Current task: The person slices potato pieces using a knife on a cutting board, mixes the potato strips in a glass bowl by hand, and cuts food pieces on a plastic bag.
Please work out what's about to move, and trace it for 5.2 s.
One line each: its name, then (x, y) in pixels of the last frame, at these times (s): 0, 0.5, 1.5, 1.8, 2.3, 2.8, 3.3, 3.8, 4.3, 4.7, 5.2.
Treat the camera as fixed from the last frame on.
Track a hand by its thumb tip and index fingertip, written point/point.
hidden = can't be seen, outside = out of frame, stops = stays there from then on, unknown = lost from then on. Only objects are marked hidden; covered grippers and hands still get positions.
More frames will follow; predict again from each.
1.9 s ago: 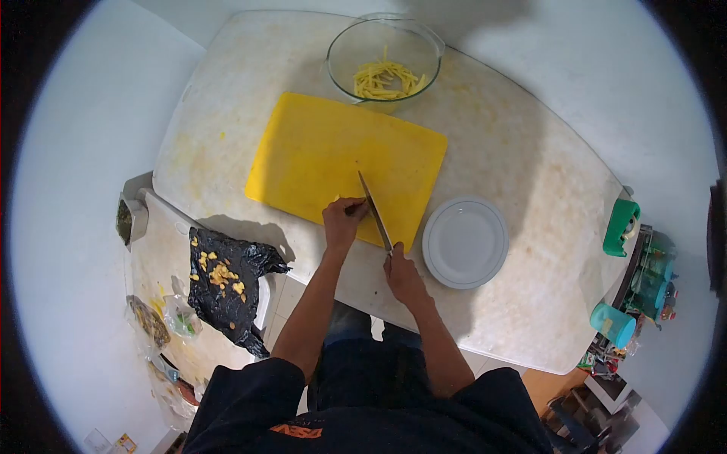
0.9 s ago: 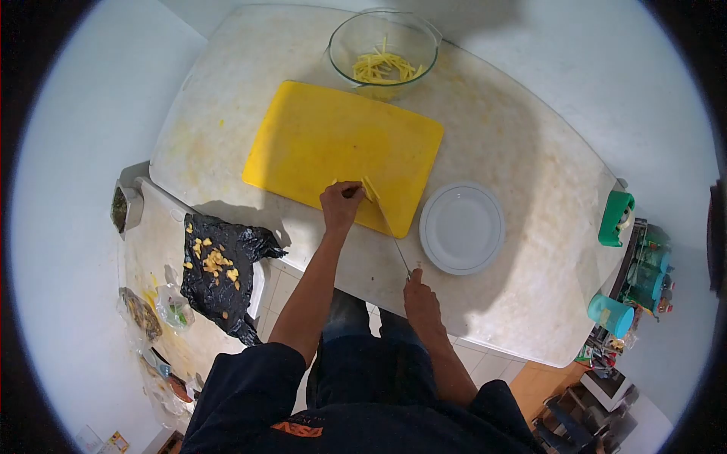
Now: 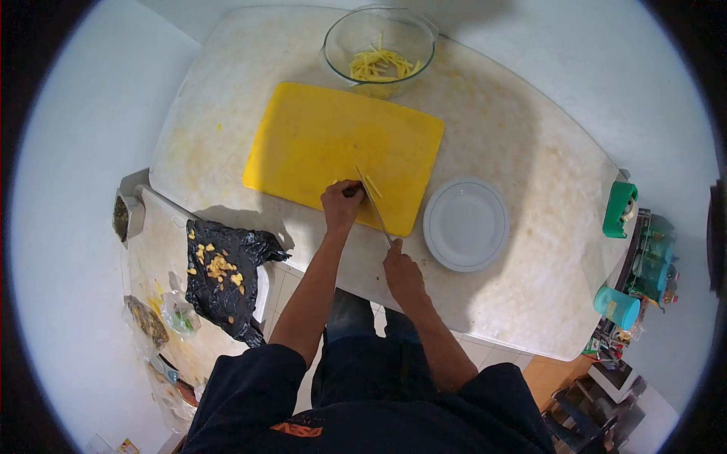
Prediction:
large kitchen knife: (379, 218) (377, 211) (378, 202) (380, 207) (394, 236) (381, 218) (379, 214) (377, 208) (390, 229) (401, 249) (396, 220)
right hand: (388, 258)/(400, 243) (391, 255)/(400, 237) (390, 240)/(400, 228) (390, 247)/(401, 232) (403, 276)/(413, 267) (390, 252)/(400, 244) (392, 256)/(402, 236) (392, 249)/(401, 228) (400, 269)/(412, 252) (410, 283)/(420, 273) (413, 261)/(420, 246)

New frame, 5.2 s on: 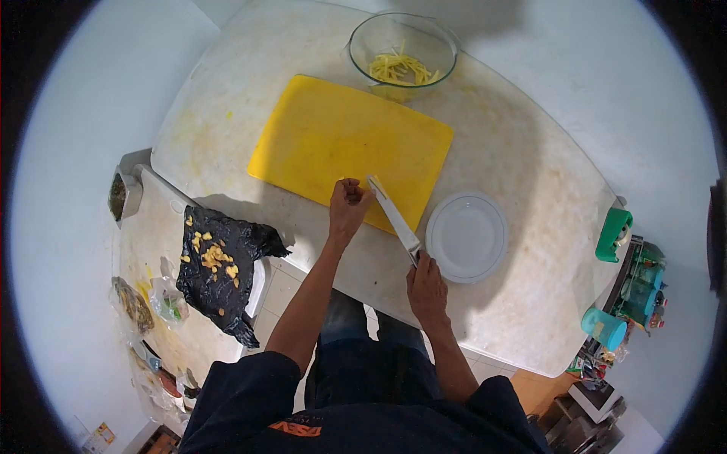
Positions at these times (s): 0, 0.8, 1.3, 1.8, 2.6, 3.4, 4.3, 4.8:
large kitchen knife: (401, 227) (420, 232) (392, 228) (397, 200) (426, 135) (366, 217) (363, 210) (362, 208)
potato slice cut into strips: (368, 187) (376, 188) (369, 189) (383, 151) hidden hidden hidden hidden
yellow potato piece: hidden (340, 181) (340, 181) (333, 182) (321, 183) hidden hidden hidden
left hand: (371, 190)/(359, 184) (358, 183)/(359, 183) (358, 186)/(361, 182) (365, 152)/(368, 144) (327, 183)/(324, 173) (346, 194)/(345, 186) stops
right hand: (414, 269)/(422, 254) (430, 271)/(435, 261) (410, 262)/(409, 252) (413, 244)/(411, 231) (431, 185)/(437, 175) (377, 256)/(386, 250) (376, 252)/(387, 238) (379, 255)/(389, 237)

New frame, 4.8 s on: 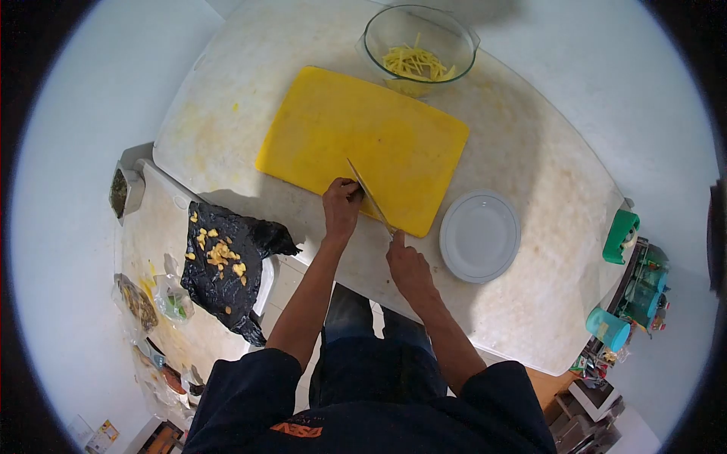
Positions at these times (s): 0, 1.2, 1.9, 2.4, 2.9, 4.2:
large kitchen knife: (375, 205) (374, 202) (390, 211) (376, 206) (387, 204) (403, 203)
yellow potato slice: (360, 191) (359, 185) (359, 189) (359, 189) hidden (387, 184)
left hand: (360, 191)/(359, 185) (359, 172)/(350, 184) (361, 188)/(355, 180) (355, 187)/(353, 179) (369, 179)/(376, 174) (381, 182)/(377, 177)
right hand: (392, 254)/(402, 235) (388, 246)/(399, 227) (404, 249)/(412, 242) (391, 249)/(400, 232) (404, 243)/(397, 239) (419, 240)/(424, 229)

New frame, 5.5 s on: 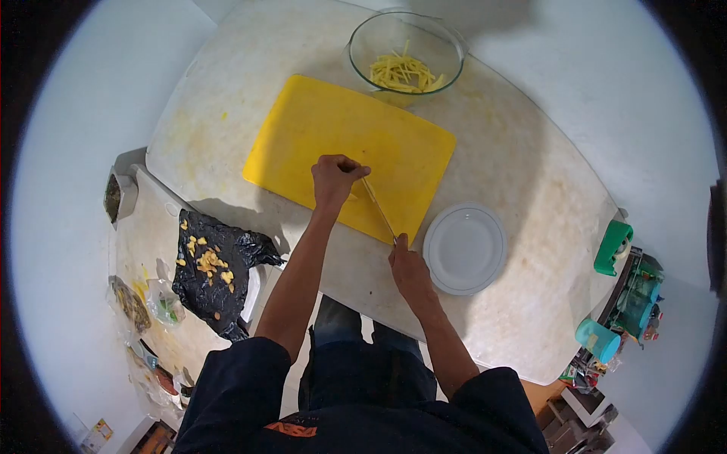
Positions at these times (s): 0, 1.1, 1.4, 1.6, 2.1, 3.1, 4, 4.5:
large kitchen knife: (379, 210) (382, 210) (386, 216) (391, 239) (389, 231) (440, 109) (362, 219) (359, 214)
left hand: (366, 168)/(355, 169) (366, 190)/(359, 184) (368, 199)/(361, 185) (365, 198)/(360, 185) (360, 199)/(361, 188) (343, 203)/(342, 188) stops
right hand: (392, 253)/(403, 237) (393, 249)/(402, 242) (398, 251)/(405, 251) (402, 275)/(410, 275) (399, 265)/(402, 271) (439, 157)/(446, 152) (378, 264)/(387, 248) (373, 260)/(383, 246)

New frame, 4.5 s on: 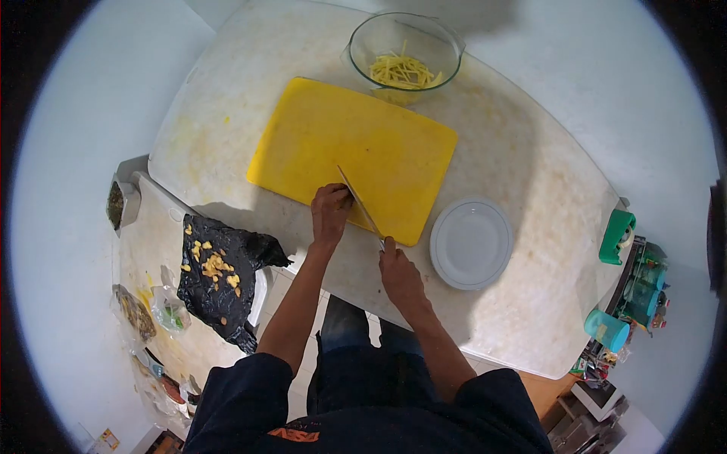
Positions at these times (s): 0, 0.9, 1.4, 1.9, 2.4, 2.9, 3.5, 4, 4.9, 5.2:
large kitchen knife: (365, 212) (362, 207) (361, 206) (359, 199) (388, 243) (378, 229) (375, 224) (375, 224) (380, 233) (377, 227)
right hand: (381, 257)/(390, 243) (379, 253)/(389, 239) (383, 255)/(389, 241) (379, 239)/(384, 230) (402, 285)/(410, 278) (393, 272)/(401, 266) (387, 273)/(398, 257) (388, 272)/(399, 258) (395, 279)/(404, 273) (394, 278)/(405, 258)

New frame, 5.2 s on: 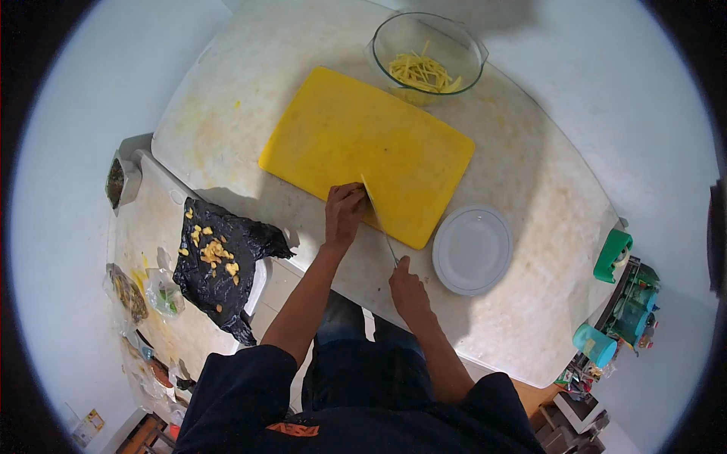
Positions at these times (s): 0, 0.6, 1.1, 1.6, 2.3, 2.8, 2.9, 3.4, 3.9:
large kitchen knife: (383, 226) (395, 245) (402, 262) (422, 245) (425, 243) (417, 239) (410, 242) (408, 245) (405, 243)
yellow potato piece: (369, 193) (375, 194) (376, 197) (388, 204) (400, 204) stops
left hand: (364, 201)/(366, 192) (366, 197)/(366, 191) (364, 197)/(366, 187) (383, 208)/(380, 197) (395, 217)/(396, 210) (396, 214)/(397, 207) stops
right hand: (395, 278)/(407, 259) (405, 281)/(411, 281) (412, 296)/(414, 303) (419, 284)/(425, 291) (422, 283)/(426, 288) (416, 284)/(422, 278) (411, 285)/(417, 277) (404, 285)/(415, 275) (399, 284)/(411, 278)

